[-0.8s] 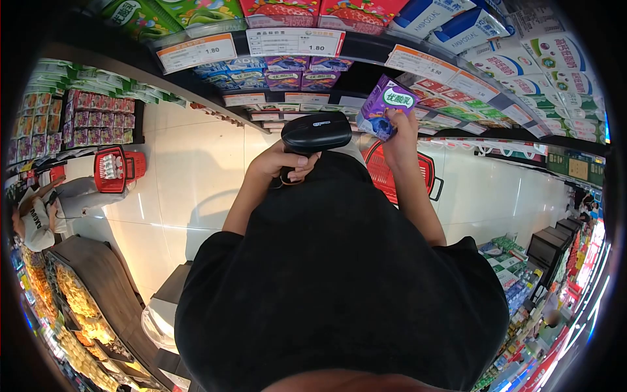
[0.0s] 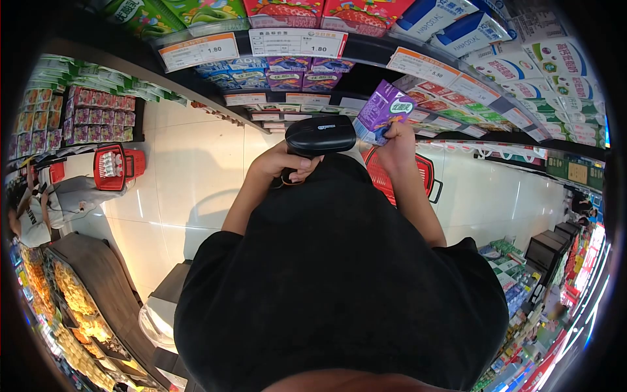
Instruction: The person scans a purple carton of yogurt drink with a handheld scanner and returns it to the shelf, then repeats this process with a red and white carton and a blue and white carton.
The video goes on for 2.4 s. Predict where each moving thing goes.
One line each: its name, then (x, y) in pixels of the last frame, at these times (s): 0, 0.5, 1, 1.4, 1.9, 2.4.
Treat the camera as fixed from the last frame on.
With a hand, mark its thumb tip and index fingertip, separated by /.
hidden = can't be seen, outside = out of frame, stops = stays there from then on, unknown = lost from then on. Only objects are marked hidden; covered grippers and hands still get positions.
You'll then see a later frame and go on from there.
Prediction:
black handheld barcode scanner: (320, 135) (323, 136) (320, 137) (324, 135) (315, 136) (306, 135)
purple yogurt drink carton: (384, 112) (384, 100) (368, 78) (353, 77) stops
left hand: (307, 166)/(323, 158) (310, 166)/(322, 160) (308, 168)/(323, 160) (311, 165)/(325, 158) (304, 167)/(317, 161) (293, 167)/(307, 158)
right hand: (389, 133)/(383, 108) (380, 120)/(388, 93) (374, 77)/(380, 57) (366, 87)/(376, 57) (345, 58)/(351, 44) (388, 119)/(385, 82)

